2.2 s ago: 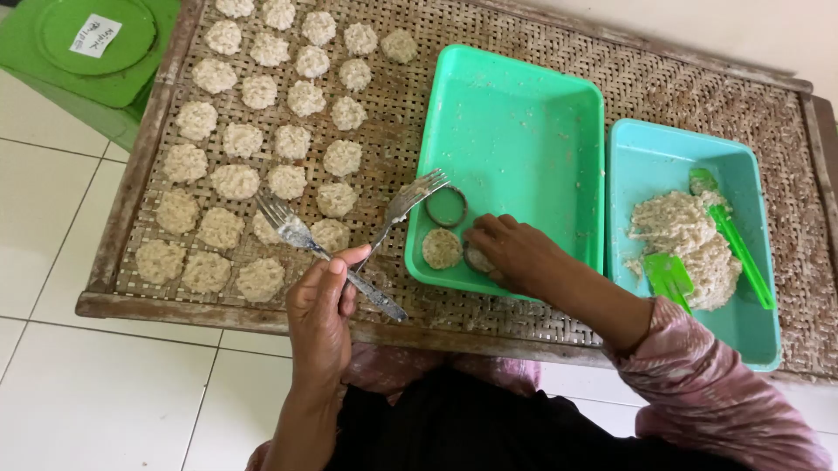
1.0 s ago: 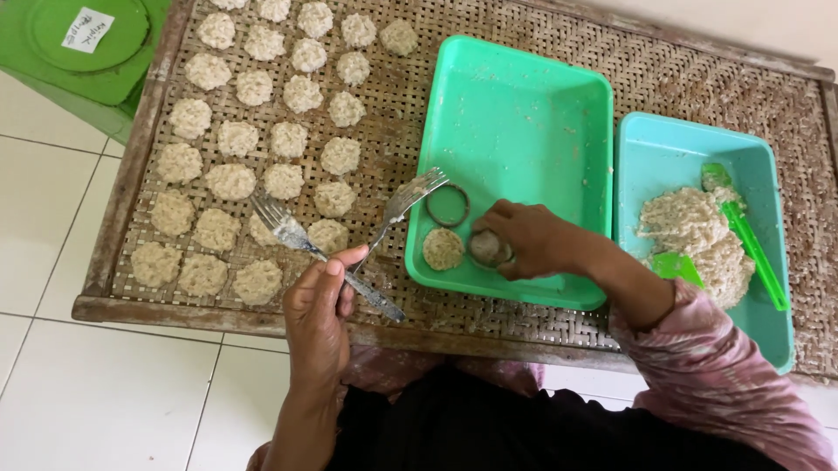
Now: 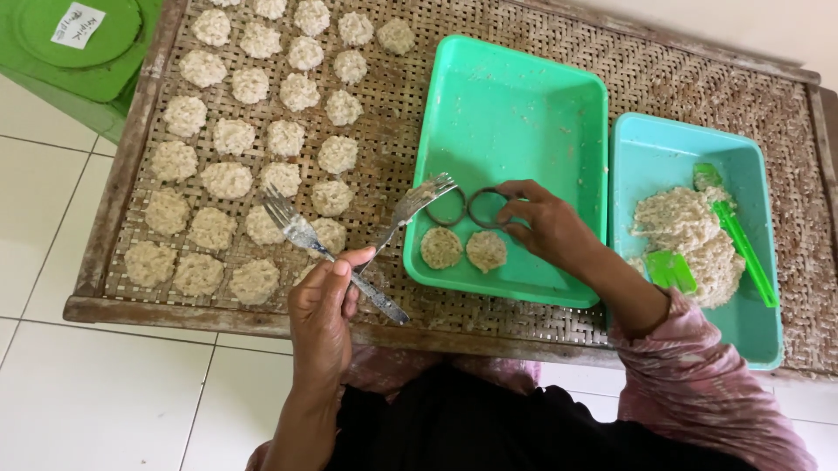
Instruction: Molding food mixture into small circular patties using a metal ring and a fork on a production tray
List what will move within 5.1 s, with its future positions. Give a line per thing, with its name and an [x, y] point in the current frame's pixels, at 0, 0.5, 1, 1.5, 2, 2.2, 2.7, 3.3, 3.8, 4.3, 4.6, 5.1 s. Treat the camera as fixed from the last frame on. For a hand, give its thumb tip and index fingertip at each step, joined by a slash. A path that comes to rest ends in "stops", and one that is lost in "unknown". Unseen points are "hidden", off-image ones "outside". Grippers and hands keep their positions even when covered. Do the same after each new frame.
metal fork coated with dough: [394, 224] [394, 225] [421, 233] [434, 233] [433, 235] [436, 237] [438, 243] [431, 216] [405, 211] [406, 214] [409, 219] [412, 221]
shiny metal fork: [331, 258] [331, 259] [361, 253] [374, 251] [374, 253] [379, 256] [382, 257] [372, 233] [372, 217] [377, 217] [383, 222] [389, 220]
green plastic spatula: [672, 275] [672, 275] [672, 275] [684, 290] [713, 282] [696, 282] [653, 282] [644, 236] [488, 209] [489, 208] [484, 204] [490, 202]
left hand: [343, 269]/[365, 263] [344, 261]/[365, 281] [369, 265]/[383, 272] [381, 264]/[397, 264] [382, 265]/[398, 265] [385, 267]/[397, 278] [388, 270]/[402, 276] [389, 247]/[405, 236] [377, 225]/[387, 223] [380, 229]/[387, 225] [384, 234]/[390, 232] [389, 234]/[394, 231]
right hand: [510, 231]/[505, 221] [504, 221]/[504, 222] [751, 267]/[760, 244] [692, 329]/[702, 306] [726, 315]/[725, 293] [705, 315]/[705, 290] [672, 310]/[669, 289] [663, 278]/[665, 247] [519, 233]/[506, 218] [519, 233]/[507, 219] [515, 229]/[504, 213] [522, 229]/[511, 213]

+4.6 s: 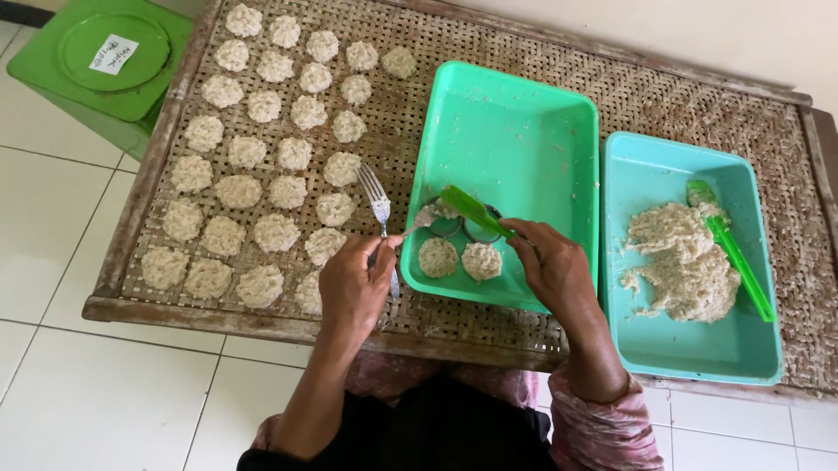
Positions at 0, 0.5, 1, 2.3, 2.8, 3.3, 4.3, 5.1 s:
metal fork coated with dough: [410, 230] [413, 232] [419, 235] [419, 235] [410, 224] [409, 228] [426, 240] [428, 245]
shiny metal fork: [385, 233] [391, 232] [397, 235] [407, 229] [387, 227] [385, 231] [397, 245] [401, 248]
green plastic spatula: [482, 216] [487, 213] [493, 216] [502, 226] [493, 213] [479, 233] [699, 265] [655, 262]
left hand: [385, 244]/[392, 243] [390, 244]/[395, 242] [397, 248]/[404, 244] [403, 248]/[404, 246] [385, 242]/[391, 235] [386, 243]/[394, 237] [403, 263]/[399, 256] [407, 269]/[410, 255]
right hand: [511, 239]/[501, 224] [518, 239]/[507, 224] [522, 242]/[511, 224] [533, 252]/[522, 234] [521, 244]/[510, 225] [508, 254]/[495, 241] [713, 302]/[713, 280] [671, 287]/[669, 269]

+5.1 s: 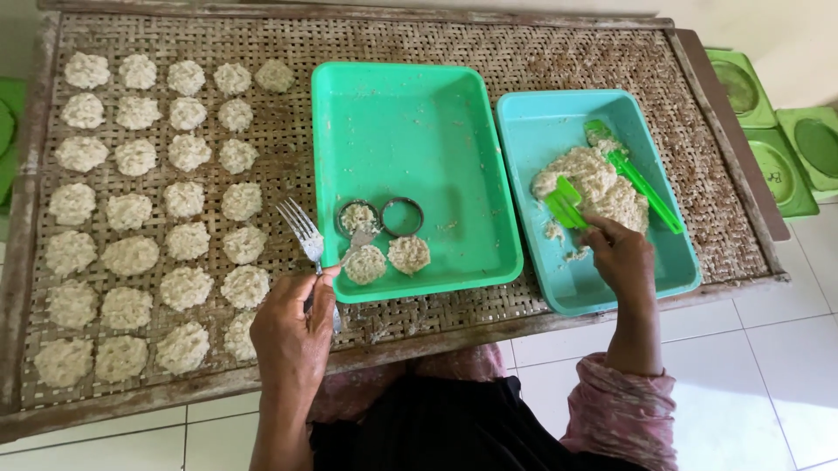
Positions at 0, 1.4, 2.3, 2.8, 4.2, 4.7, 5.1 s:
metal fork coated with dough: [346, 256] [359, 238] [340, 241] [357, 232] [287, 251] stops
shiny metal fork: [318, 267] [338, 239] [311, 249] [308, 265] [423, 256] [387, 256] [383, 255]
green plastic spatula: [571, 213] [434, 219] [496, 200] [573, 231] stops
left hand: [329, 286]/[329, 271] [338, 254]/[346, 251] [319, 263]/[326, 254] [324, 276]/[338, 257] [279, 287]/[273, 262] stops
right hand: [591, 233]/[586, 217] [464, 245]/[451, 232] [525, 240]/[516, 219] [432, 310]/[420, 275] [438, 257]/[451, 244] [401, 270]/[393, 269] [396, 274]/[384, 270]

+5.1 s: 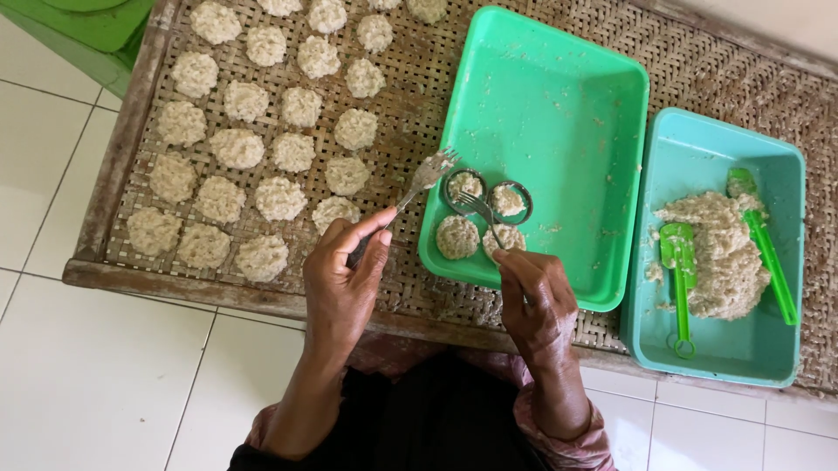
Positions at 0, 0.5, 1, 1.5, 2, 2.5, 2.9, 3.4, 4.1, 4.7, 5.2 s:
metal fork coated with dough: [405, 201] [405, 203] [407, 204] [408, 206] [404, 203] [424, 207] [446, 210] [454, 210] [445, 210] [435, 212] [434, 211]
shiny metal fork: [498, 238] [494, 240] [493, 240] [492, 238] [518, 243] [735, 377] outside outside outside outside outside
left hand: [386, 236]/[390, 209] [385, 238]/[389, 210] [386, 240]/[392, 211] [386, 240]/[392, 212] [381, 240]/[386, 212] [398, 244]/[405, 221] [418, 245]/[423, 223] [425, 243]/[433, 223] [416, 245]/[424, 225] [403, 247]/[413, 226] [401, 247]/[413, 227]
right hand: [505, 262]/[495, 254] [500, 262]/[488, 255] [498, 262]/[488, 254] [498, 258]/[486, 256] [539, 270]/[533, 266] [802, 432]/outside outside outside outside outside outside

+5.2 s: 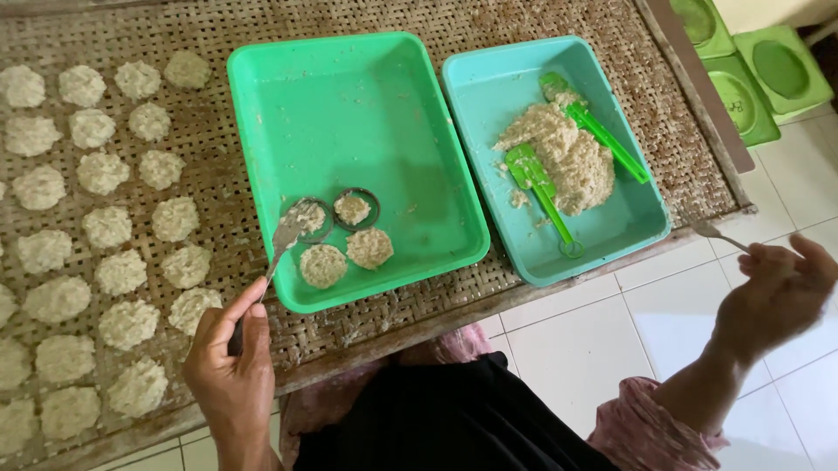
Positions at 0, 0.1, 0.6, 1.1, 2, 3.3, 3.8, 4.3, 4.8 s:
metal fork coated with dough: [274, 262] [280, 261] [300, 257] [299, 250] [314, 245] [320, 244] [322, 237] [320, 232] [314, 237]
shiny metal fork: [736, 243] [741, 246] [430, 236] [390, 219] [395, 212] stops
left hand: [258, 311]/[259, 287] [267, 311]/[267, 285] [284, 302]/[286, 273] [284, 281]/[284, 261] [290, 277]/[297, 258] [299, 272]/[306, 255] [304, 264]/[311, 248] [308, 255]/[313, 239] [294, 261]/[299, 245]
right hand: [789, 252]/[801, 240] [786, 254]/[802, 242] [480, 243]/[461, 240] [418, 224]/[406, 227] [427, 213]/[412, 221] [415, 209]/[407, 217] stops

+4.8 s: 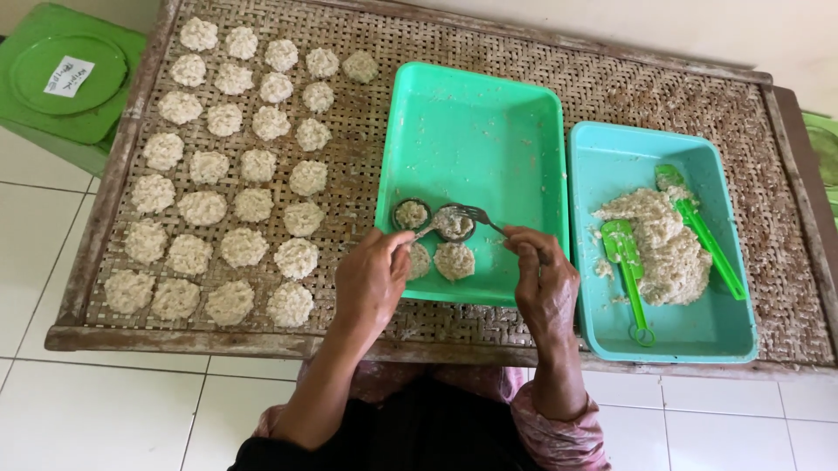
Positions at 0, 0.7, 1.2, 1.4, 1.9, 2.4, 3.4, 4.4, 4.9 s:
metal fork coated with dough: [422, 234] [396, 241] [395, 244] [398, 245] [414, 246] [416, 245] [409, 244] [431, 239] [432, 244]
shiny metal fork: [503, 232] [495, 235] [487, 239] [504, 242] [517, 230] [504, 225] [497, 237] [524, 232] [516, 227]
left hand: [399, 248]/[407, 236] [377, 263]/[383, 246] [375, 263]/[383, 247] [379, 264]/[386, 248] [393, 266]/[401, 254] [393, 266]/[400, 253] [386, 265]/[394, 251] [409, 256]/[417, 244] [414, 260]/[421, 246]
right hand: [527, 239]/[513, 241] [527, 235]/[514, 240] [509, 234]/[499, 246] [530, 234]/[521, 246] [541, 225]/[527, 233] [524, 218]/[512, 227] [525, 233]/[509, 243] [552, 227]/[537, 234] [537, 225]/[526, 231]

